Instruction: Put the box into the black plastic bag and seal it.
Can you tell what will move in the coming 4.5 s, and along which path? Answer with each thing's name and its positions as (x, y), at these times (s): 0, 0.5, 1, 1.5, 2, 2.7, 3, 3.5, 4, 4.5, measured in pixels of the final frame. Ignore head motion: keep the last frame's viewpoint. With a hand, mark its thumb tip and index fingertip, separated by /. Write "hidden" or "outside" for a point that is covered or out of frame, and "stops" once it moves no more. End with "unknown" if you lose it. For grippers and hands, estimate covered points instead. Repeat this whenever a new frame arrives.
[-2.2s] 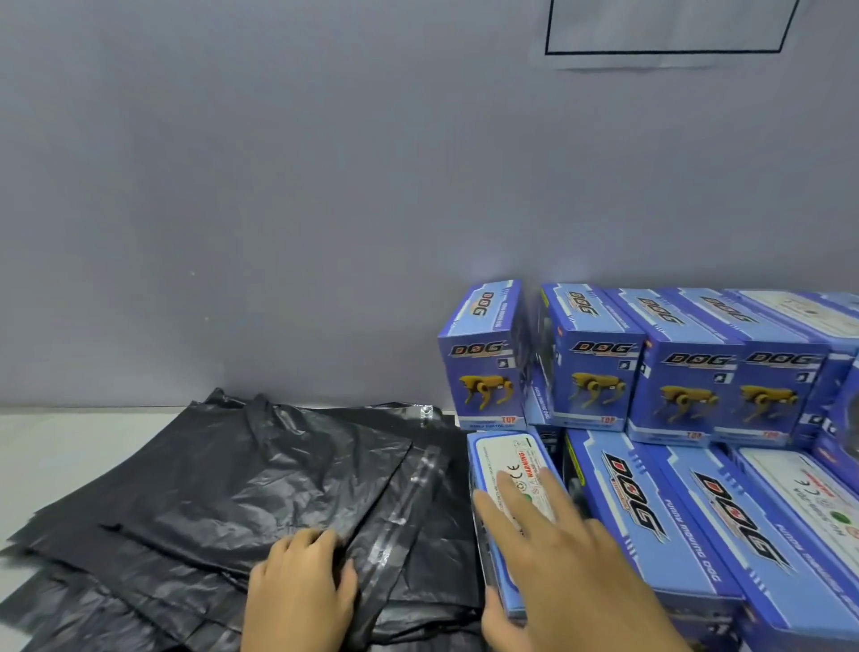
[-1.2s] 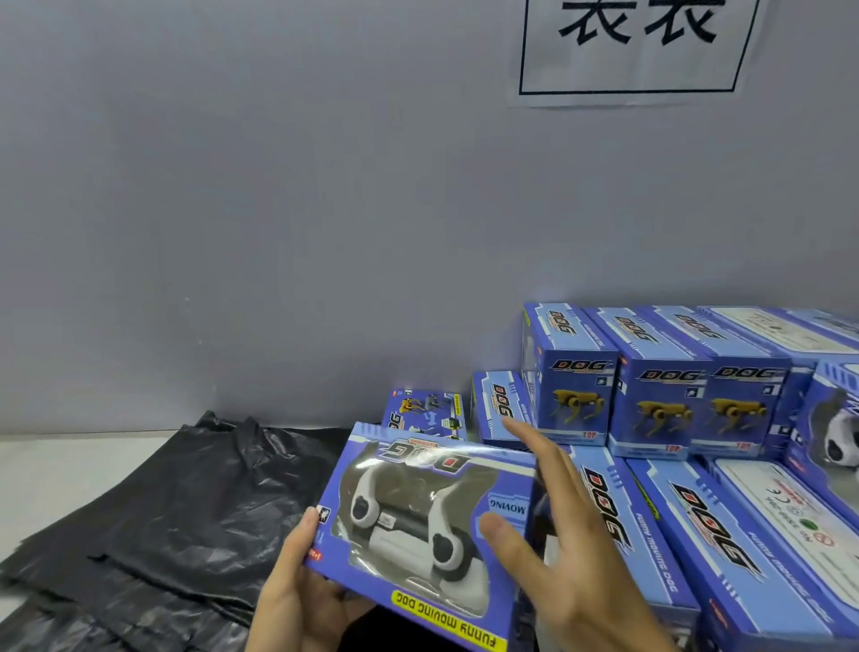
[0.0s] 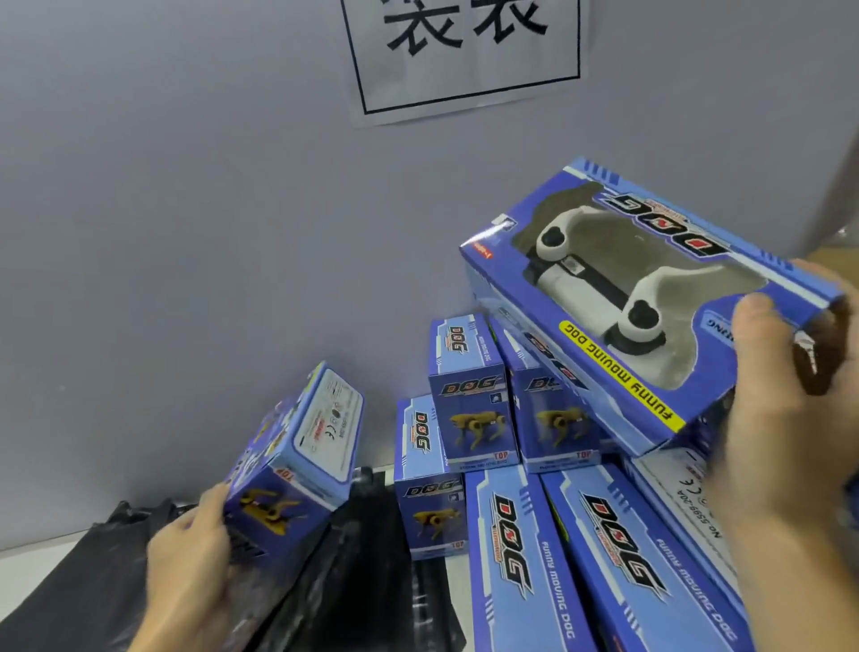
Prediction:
blue toy dog box: hidden hidden hidden (240, 565) outside outside outside outside outside outside
black plastic bag: (255, 591) (255, 591) (255, 591) outside outside outside outside outside outside outside

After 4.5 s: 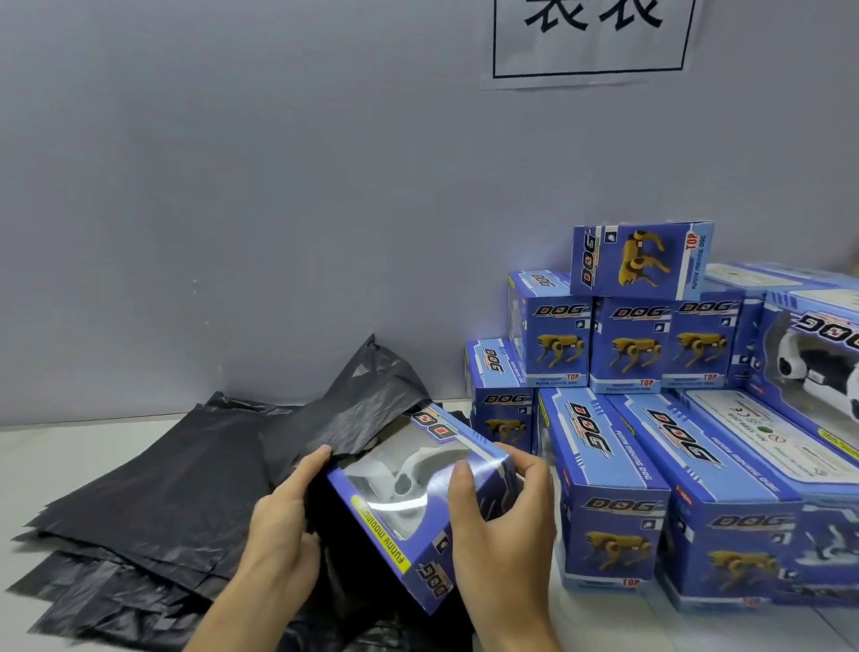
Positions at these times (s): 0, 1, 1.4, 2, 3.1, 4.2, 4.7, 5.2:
blue toy dog box: (419, 500) (449, 525) (405, 507) hidden hidden hidden hidden hidden
black plastic bag: (349, 423) (387, 428) (367, 422) (434, 463) (386, 494) (386, 457) (397, 445) (406, 473)
left hand: (342, 450)/(347, 464) (392, 466)/(427, 475) (357, 444)/(387, 454) (432, 526)/(437, 532) (338, 515)/(364, 517) (289, 523)/(339, 513) (338, 468)/(346, 475) (325, 443)/(330, 486)
right hand: (458, 460)/(489, 450) (459, 454)/(498, 441) (404, 500)/(462, 425) (467, 510)/(477, 465) (478, 508)/(443, 506) (494, 456)/(485, 451) (498, 445)/(496, 435) (497, 440)/(501, 463)

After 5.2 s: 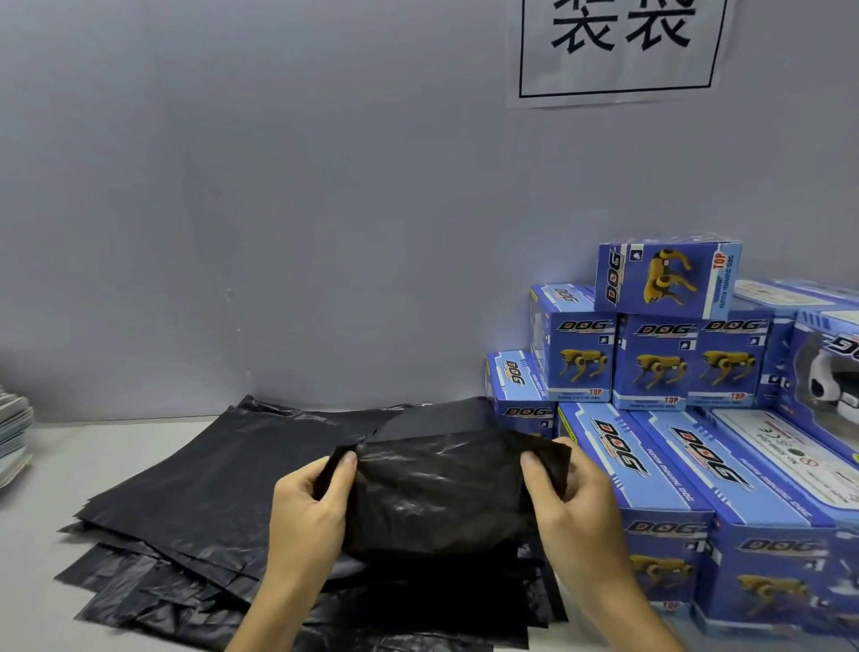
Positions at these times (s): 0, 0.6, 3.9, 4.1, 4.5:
blue toy dog box: (667, 277) (667, 277) hidden hidden (665, 251)
left hand: (352, 451)/(356, 493) (357, 478)/(360, 491) unknown
right hand: (521, 454)/(524, 476) (491, 515)/(504, 529) unknown

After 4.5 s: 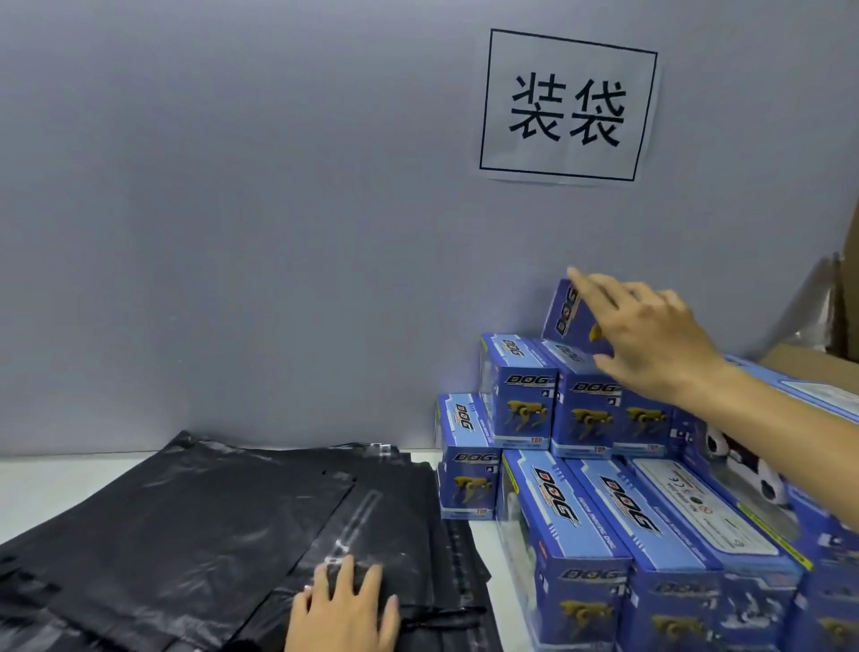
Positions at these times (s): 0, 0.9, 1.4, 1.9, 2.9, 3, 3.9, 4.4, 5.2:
blue toy dog box: (597, 316) (392, 491) (425, 468) (423, 479) (385, 586) (382, 584) (409, 550) (397, 543) (421, 556)
black plastic bag: (215, 544) (215, 544) (215, 544) (259, 552) (241, 517) (241, 514) (299, 503) (293, 507) (346, 513)
left hand: (405, 574)/(389, 539) (271, 504)/(290, 479) (283, 508)/(298, 485) (338, 604)/(345, 556) (246, 545)/(273, 497) (245, 548)/(278, 495) (351, 540)/(376, 492) (281, 492)/(301, 511) (338, 512)/(360, 518)
right hand: (594, 351)/(575, 262) (457, 488)/(486, 449) (489, 494)/(513, 458) (480, 486)/(513, 461) (449, 510)/(448, 487) (449, 509)/(449, 487) (430, 525)/(465, 509) (421, 533)/(455, 510) (414, 534)/(459, 505)

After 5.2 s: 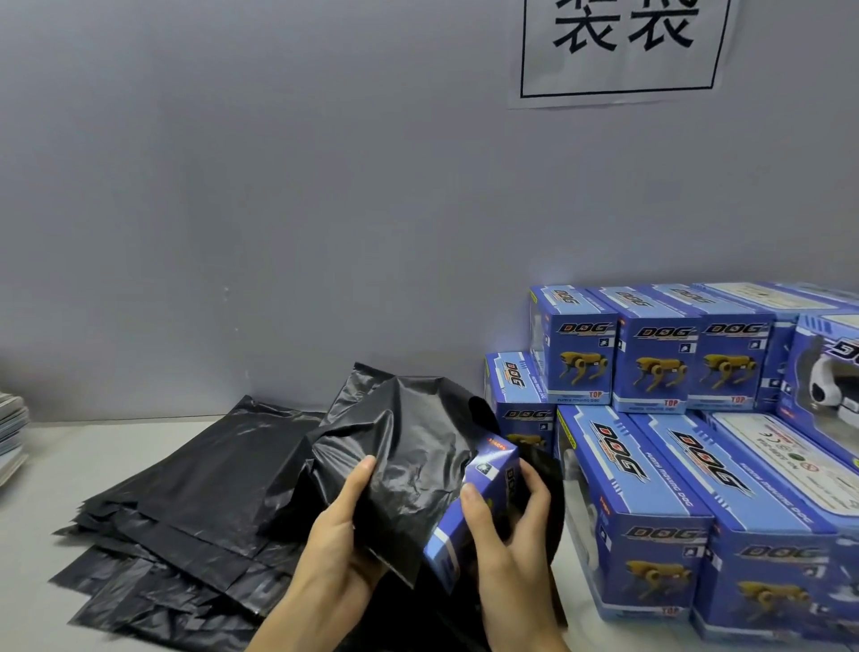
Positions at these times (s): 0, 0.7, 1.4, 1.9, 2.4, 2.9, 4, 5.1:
black plastic bag: (389, 464) (369, 455) (423, 475) (445, 496) (416, 499) (422, 507) (401, 504) (415, 494)
left hand: (382, 463)/(406, 471) (291, 446)/(291, 447) (408, 471)/(431, 472) (408, 487)/(434, 491) (375, 479)/(365, 461) (387, 478)/(390, 470) (312, 558)/(371, 551) (331, 454)/(343, 465)
right hand: (461, 486)/(509, 457) (471, 489)/(508, 449) (485, 499)/(510, 458) unknown

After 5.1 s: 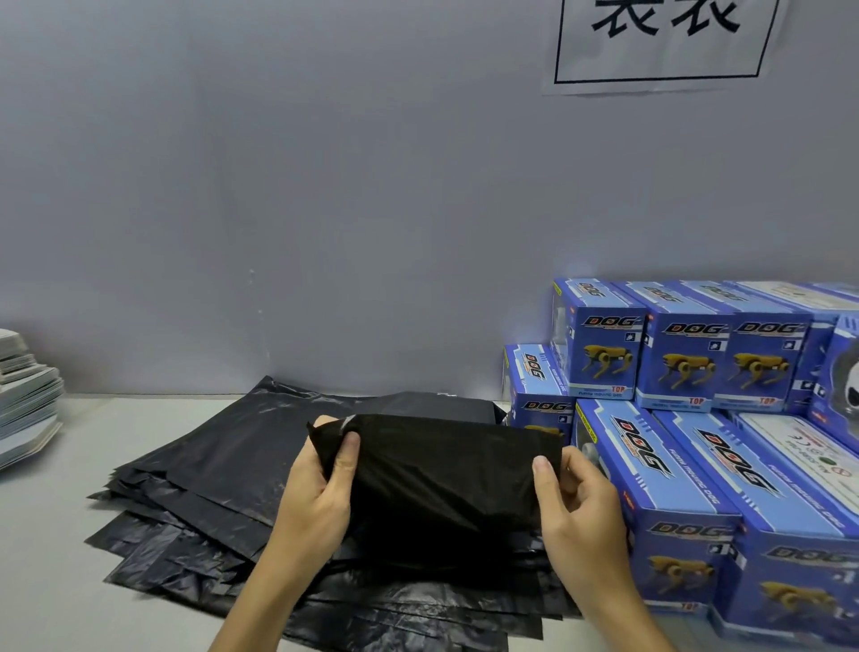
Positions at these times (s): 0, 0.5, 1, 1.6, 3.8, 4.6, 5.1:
black plastic bag: (436, 477) (438, 485) (444, 482) (444, 460) hidden hidden hidden
left hand: (355, 435)/(366, 446) (385, 470)/(387, 498) (384, 472)/(404, 464) (386, 461)/(404, 456) unknown
right hand: (535, 457)/(543, 491) (523, 503)/(547, 530) (519, 492)/(503, 485) (495, 482)/(494, 457) unknown

